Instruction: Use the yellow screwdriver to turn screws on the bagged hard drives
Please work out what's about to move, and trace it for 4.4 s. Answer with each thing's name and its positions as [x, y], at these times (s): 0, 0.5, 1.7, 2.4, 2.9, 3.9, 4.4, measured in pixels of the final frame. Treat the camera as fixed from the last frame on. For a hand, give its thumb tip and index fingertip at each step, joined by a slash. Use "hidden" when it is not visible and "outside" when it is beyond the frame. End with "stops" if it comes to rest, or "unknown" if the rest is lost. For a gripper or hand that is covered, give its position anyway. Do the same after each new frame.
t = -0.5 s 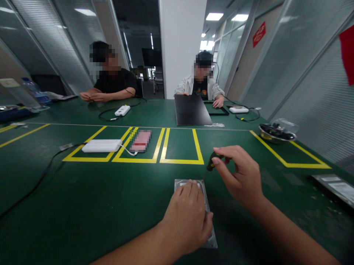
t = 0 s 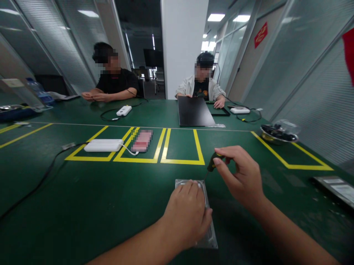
yellow and black screwdriver: [213, 164] [213, 165] [212, 164] [211, 164] [213, 164] [233, 183] [232, 182]
left hand: [210, 208]/[204, 190] [203, 182]/[203, 179] [202, 185]/[202, 182] [203, 185]/[203, 182] [203, 185]/[203, 182] [200, 185]/[198, 175] [183, 196]/[175, 183]
right hand: [218, 159]/[214, 152] [216, 160]/[214, 155] [215, 159]/[214, 152] [215, 161]/[212, 153] [217, 160]/[217, 150] [236, 192]/[231, 188] [236, 193]/[228, 186]

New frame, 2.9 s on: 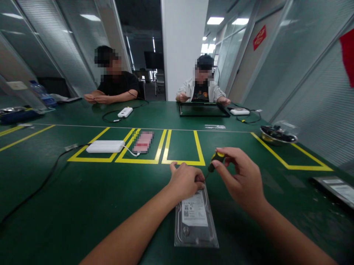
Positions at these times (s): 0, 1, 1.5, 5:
yellow and black screwdriver: [213, 164] [239, 185] [232, 178] [232, 178]
left hand: [204, 186]/[203, 183] [201, 185]/[199, 176] [184, 196]/[177, 183] [190, 205]/[178, 178]
right hand: [218, 161]/[218, 151] [236, 193]/[231, 189] [236, 194]/[229, 186] unknown

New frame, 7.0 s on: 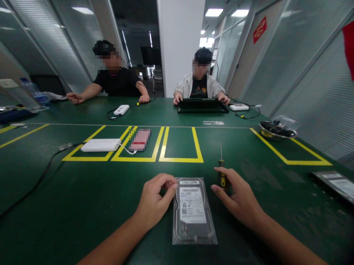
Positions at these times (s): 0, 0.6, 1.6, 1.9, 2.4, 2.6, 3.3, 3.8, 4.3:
yellow and black screwdriver: [222, 166] [196, 212] [176, 163] [173, 163] [173, 164] [172, 163] [172, 163] [165, 161] [155, 160]
right hand: [216, 182]/[215, 170] [197, 250]/[192, 231] [190, 163]/[191, 157] [190, 165]/[191, 158] [190, 165]/[191, 158] [191, 163]/[192, 158] [190, 163]/[190, 157] [184, 162]/[184, 155] [175, 157]/[173, 152]

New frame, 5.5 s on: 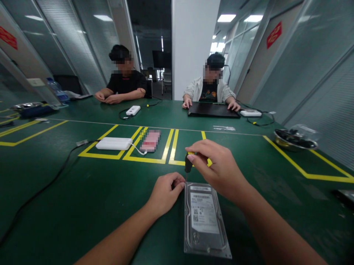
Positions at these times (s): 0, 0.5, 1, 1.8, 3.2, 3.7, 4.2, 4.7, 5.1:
yellow and black screwdriver: [189, 164] [191, 164] [191, 165] [190, 165] [241, 219] [241, 226] [238, 221] [236, 218] [235, 218]
left hand: [183, 183]/[185, 186] [183, 183]/[185, 186] [183, 184]/[185, 187] [183, 184]/[185, 187] [182, 184]/[183, 184] [180, 181]/[181, 180] [183, 188]/[186, 190] [187, 197]/[188, 201] [186, 204]/[190, 206]
right hand: [190, 156]/[186, 153] [193, 155]/[192, 155] [194, 154]/[191, 154] [191, 158]/[191, 155] [219, 235]/[202, 223] [200, 252]/[197, 229] [202, 252]/[196, 227] [203, 253]/[196, 228] [204, 255]/[198, 231]

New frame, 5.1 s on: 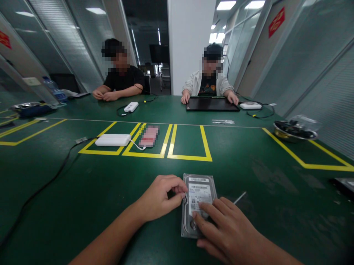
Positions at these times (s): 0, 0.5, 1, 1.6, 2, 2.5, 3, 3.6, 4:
left hand: [183, 194]/[187, 196] [185, 196]/[188, 199] [185, 199]/[188, 203] [186, 202]/[185, 201] [185, 201]/[186, 201] [184, 201]/[186, 201] stops

